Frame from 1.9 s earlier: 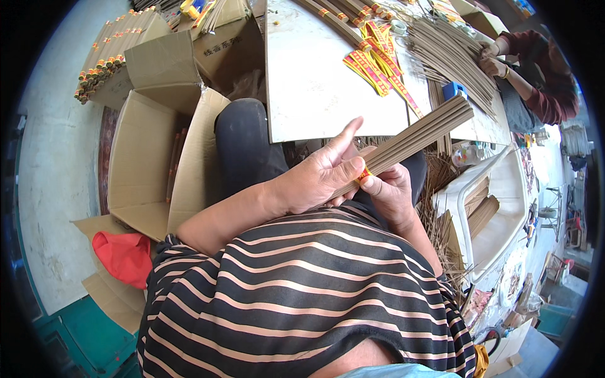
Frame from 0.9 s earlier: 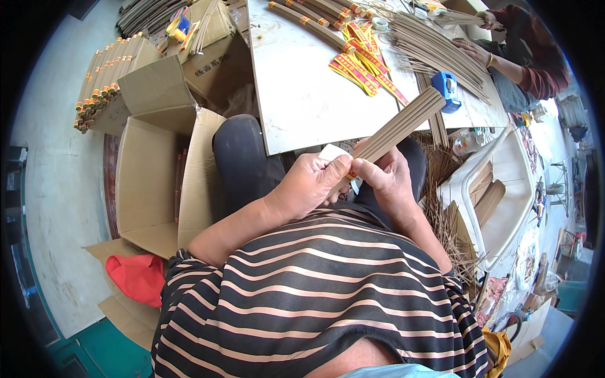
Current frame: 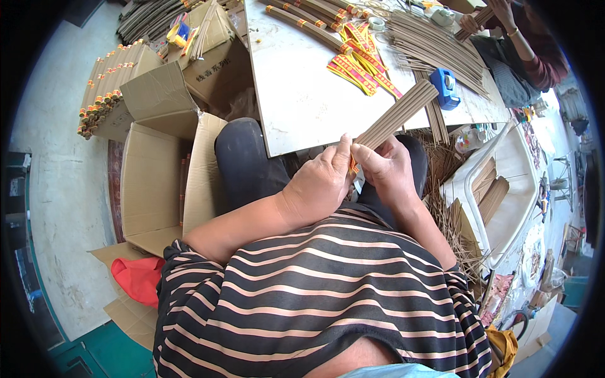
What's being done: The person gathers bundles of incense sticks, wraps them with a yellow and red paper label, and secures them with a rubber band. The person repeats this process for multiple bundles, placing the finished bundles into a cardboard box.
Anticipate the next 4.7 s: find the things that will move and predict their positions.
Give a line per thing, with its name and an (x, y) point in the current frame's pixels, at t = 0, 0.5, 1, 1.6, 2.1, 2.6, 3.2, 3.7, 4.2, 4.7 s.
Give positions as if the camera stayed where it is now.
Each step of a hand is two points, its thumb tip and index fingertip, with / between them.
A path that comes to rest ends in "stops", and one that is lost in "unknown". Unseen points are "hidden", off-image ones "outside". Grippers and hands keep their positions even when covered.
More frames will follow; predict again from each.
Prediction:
bundle of brown incense sticks: (364, 146) (358, 139) (355, 139) (356, 143) (360, 140) (359, 122) (357, 121) (359, 122) (346, 113) (340, 127)
yellow and red paper label: (353, 165) (351, 153) (347, 147) (348, 153) (349, 153) (351, 135) (349, 133) (351, 133) (342, 121) (338, 132)
piece of clear tape: hidden hidden hidden hidden hidden hidden (446, 97) (446, 96) (418, 109) (348, 144)
left hand: (349, 176)/(345, 133) (339, 162)/(340, 126) (347, 164)/(341, 125) (347, 153)/(357, 149) (350, 151)/(358, 159) (352, 131)/(357, 140) (350, 128)/(355, 140) (350, 130)/(355, 140) (342, 119)/(348, 129) (352, 141)/(350, 138)
right hand: (357, 147)/(358, 142) (350, 144)/(357, 138) (351, 147)/(354, 135) (356, 156)/(354, 131) (360, 153)/(361, 139) (445, 97)/(450, 100) (452, 96)/(451, 99) (446, 101)/(447, 103) (462, 98)/(459, 99) (354, 152)/(359, 153)

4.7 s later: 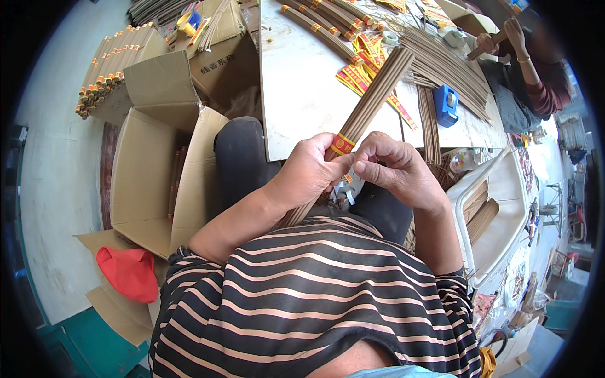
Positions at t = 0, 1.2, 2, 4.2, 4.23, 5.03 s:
bundle of brown incense sticks: (345, 142) (344, 145) (344, 145) (346, 143) (345, 143) (321, 79)
yellow and red paper label: (342, 146) (342, 147) (341, 147) (336, 159) (334, 160) (324, 109)
left hand: (356, 157)/(353, 153) (354, 164)/(352, 158) (352, 164)/(350, 158) (325, 140)/(362, 130) (323, 140)/(361, 129) (351, 48)/(334, 47)
right hand: (358, 169)/(362, 170) (350, 165)/(354, 165) (348, 157)/(358, 159) (347, 157)/(339, 151) (345, 157)/(338, 151) (333, 122)/(343, 99)

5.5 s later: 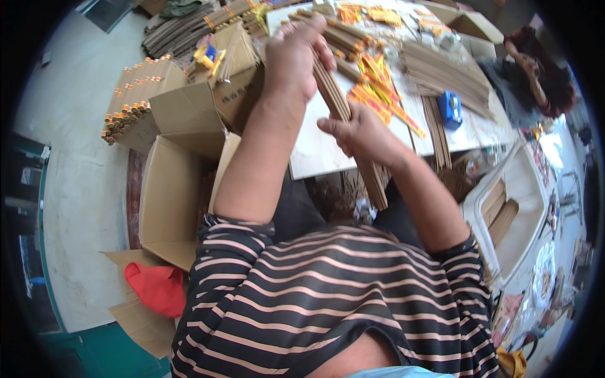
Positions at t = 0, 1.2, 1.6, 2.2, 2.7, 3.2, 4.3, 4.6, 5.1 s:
bundle of brown incense sticks: (346, 121) (346, 123) (339, 92) (335, 80) (357, 153) (321, 226) (333, 199) (333, 195) (334, 188)
yellow and red paper label: hidden hidden hidden hidden hidden hidden (395, 104) (397, 110) (407, 98)
left hand: (319, 19)/(313, 32) (376, 78)/(360, 78) (379, 68)/(362, 69) (373, 58)/(356, 60) (373, 160)/(368, 148) (357, 181)/(363, 198) (347, 174)/(352, 196) (347, 170)/(352, 194) (347, 168)/(352, 191)
right hand: (317, 124)/(334, 132) (324, 144)/(327, 126) (320, 104)/(319, 87) (312, 106)/(311, 89) (358, 133)/(367, 130) (358, 164)/(358, 176) (402, 116)/(412, 108) (402, 118)/(406, 112) (410, 104)/(411, 103)

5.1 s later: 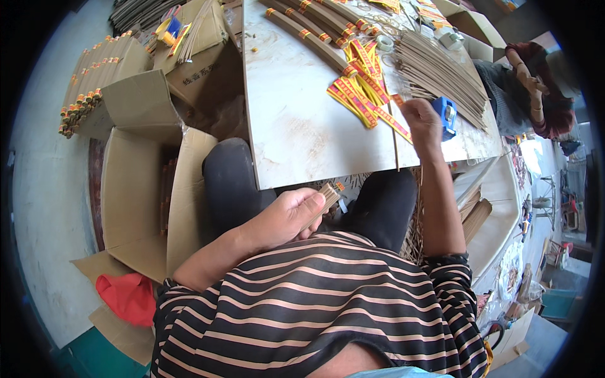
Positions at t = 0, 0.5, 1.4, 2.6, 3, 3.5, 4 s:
bundle of brown incense sticks: (307, 214) (299, 233) (295, 239) (302, 236) (314, 237) (316, 239) (320, 249)
yellow and red paper label: (399, 101) (327, 210) (325, 215) (327, 213) (336, 212) (338, 218) (346, 231)
left hand: (325, 195)/(327, 214) (322, 212)/(329, 216) (313, 216)/(325, 228) (321, 218)/(330, 219) (328, 223)/(326, 197) (329, 226)/(330, 193) (341, 238)/(333, 187)
right hand: (402, 109)/(403, 107) (330, 213)/(337, 216) (324, 224)/(335, 225) (329, 221)/(353, 216) (336, 226)/(337, 221) (337, 227)/(335, 225) (344, 243)/(334, 233)

